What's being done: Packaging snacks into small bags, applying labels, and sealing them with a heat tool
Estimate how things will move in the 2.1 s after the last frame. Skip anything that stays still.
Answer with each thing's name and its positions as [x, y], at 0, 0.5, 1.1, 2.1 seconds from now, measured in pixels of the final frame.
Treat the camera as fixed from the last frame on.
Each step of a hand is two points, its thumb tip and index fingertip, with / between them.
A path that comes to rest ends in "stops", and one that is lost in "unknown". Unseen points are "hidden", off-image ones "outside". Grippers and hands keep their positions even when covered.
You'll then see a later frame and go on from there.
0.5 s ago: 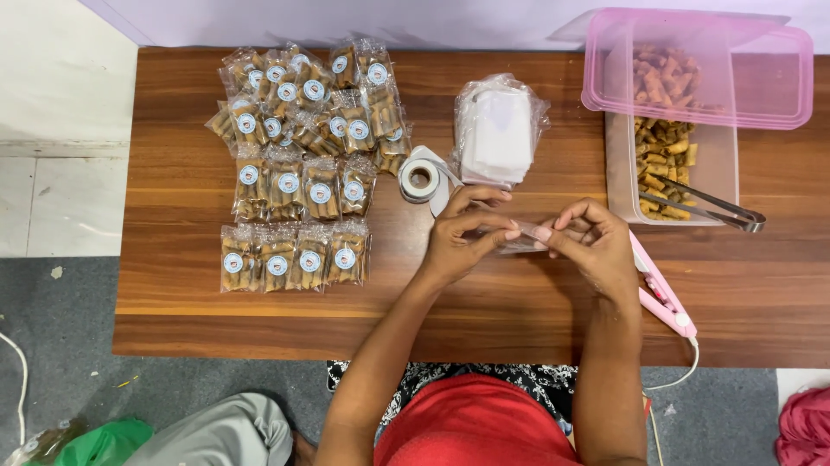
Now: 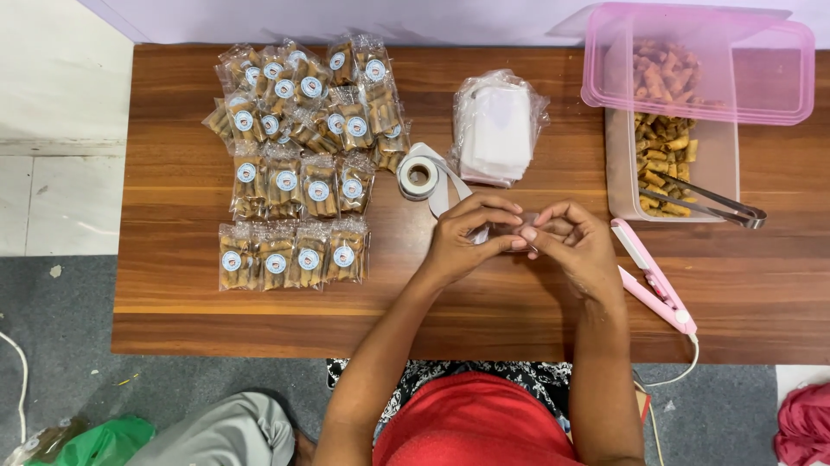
small clear plastic bag: [519, 234] [519, 234] [520, 227] [503, 212]
left hand: [524, 241]/[521, 223] [524, 239]/[521, 224] [517, 230]/[515, 219] [502, 210]/[497, 200]
right hand: [527, 232]/[540, 220] [528, 228]/[553, 223] [534, 220]/[556, 220] [514, 224]/[520, 213]

